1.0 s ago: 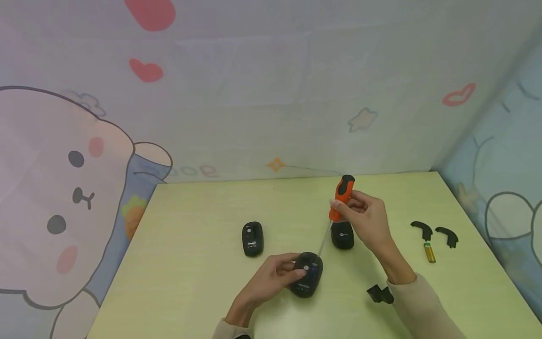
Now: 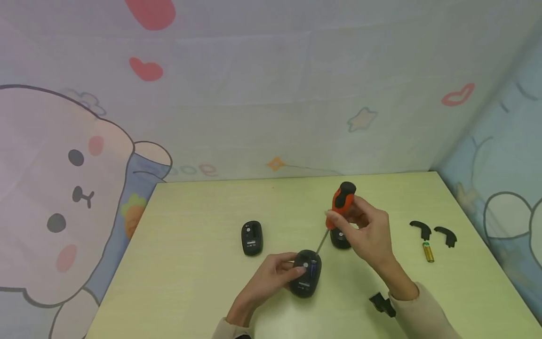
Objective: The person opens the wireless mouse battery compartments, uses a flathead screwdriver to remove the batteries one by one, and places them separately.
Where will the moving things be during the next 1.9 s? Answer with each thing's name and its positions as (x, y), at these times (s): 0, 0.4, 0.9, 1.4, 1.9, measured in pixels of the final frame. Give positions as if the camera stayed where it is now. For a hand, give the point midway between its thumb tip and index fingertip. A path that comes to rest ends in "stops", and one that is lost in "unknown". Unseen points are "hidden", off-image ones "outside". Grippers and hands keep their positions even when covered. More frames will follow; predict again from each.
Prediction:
right hand: (325, 209) (327, 195) (333, 203) (326, 214) (331, 198)

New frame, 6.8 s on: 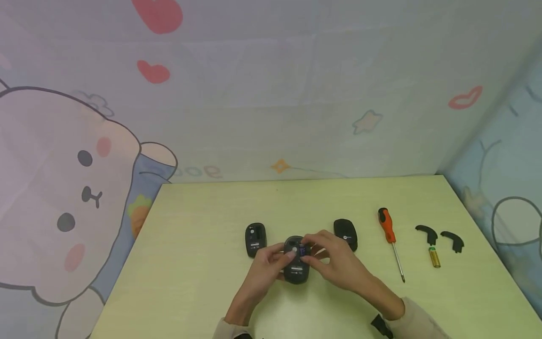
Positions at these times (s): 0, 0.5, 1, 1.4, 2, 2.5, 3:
dark blue battery: (303, 251) (306, 254) (307, 253) (307, 253) (312, 247) (329, 242) (369, 232)
right hand: (298, 248) (301, 251) (302, 251) (302, 250) (308, 239) (328, 228) (363, 220)

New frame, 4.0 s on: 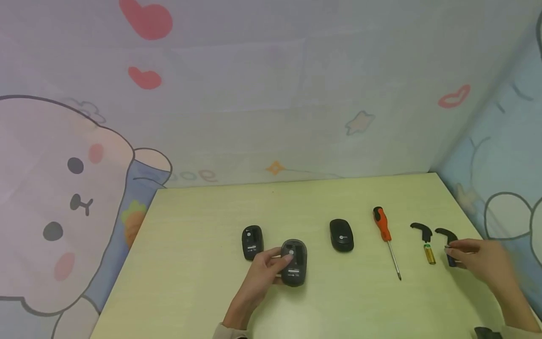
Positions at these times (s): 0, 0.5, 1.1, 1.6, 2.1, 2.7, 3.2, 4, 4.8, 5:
black wireless mouse: (294, 262) (294, 263) (293, 263) (292, 263) (294, 262) (293, 263) (293, 260) (291, 247) (290, 239) (291, 239)
left hand: (289, 247) (289, 248) (289, 248) (288, 247) (289, 248) (289, 247) (288, 245) (285, 233) stops
right hand: (433, 241) (429, 241) (427, 243) (430, 237) (399, 228) (344, 235) (306, 251) (296, 242) (295, 233) (295, 233)

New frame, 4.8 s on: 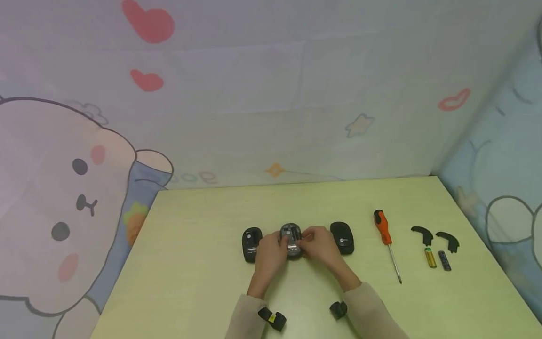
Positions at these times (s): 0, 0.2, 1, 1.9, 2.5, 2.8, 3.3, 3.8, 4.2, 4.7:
left hand: (284, 234) (285, 235) (284, 235) (284, 229) (307, 228) (322, 232) (330, 233) stops
right hand: (295, 236) (296, 235) (295, 234) (301, 232) (320, 224) (336, 224) (345, 227) (341, 230) stops

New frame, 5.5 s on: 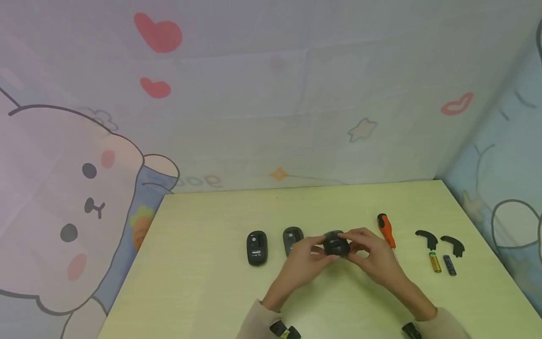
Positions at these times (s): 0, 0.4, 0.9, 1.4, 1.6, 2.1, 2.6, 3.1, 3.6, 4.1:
black wireless mouse: (336, 244) (326, 248) (316, 256) (309, 261) (308, 261) (311, 262) stops
black battery cover: hidden hidden (319, 242) (311, 246) (311, 245) (313, 246) (316, 245) (318, 239) (335, 231) (378, 224)
left hand: (328, 241) (315, 247) (306, 250) (302, 252) (301, 252) (304, 253) stops
right hand: (336, 242) (326, 246) (316, 248) (308, 245) (308, 244) (309, 245) (310, 246) (312, 241) (331, 233) (374, 221)

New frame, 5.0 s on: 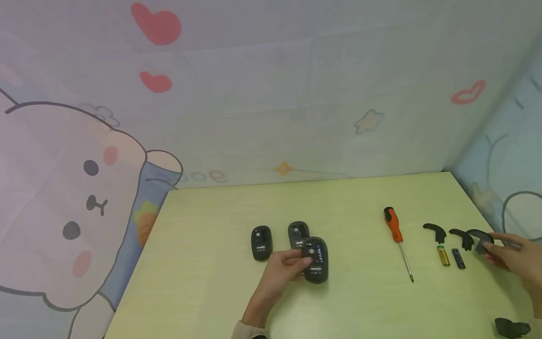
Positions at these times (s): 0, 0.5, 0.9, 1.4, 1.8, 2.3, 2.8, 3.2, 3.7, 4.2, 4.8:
orange and black screwdriver: (397, 237) (397, 237) (397, 237) (397, 237) (397, 237) (397, 237) (397, 237) (397, 238) (386, 227) (367, 211) (355, 214)
black battery cover: (482, 237) (491, 247) stops
right hand: (470, 234) (477, 242) (482, 242) (462, 235) (415, 227) (390, 222) (381, 228) (384, 227) (374, 210) (361, 199) (349, 208)

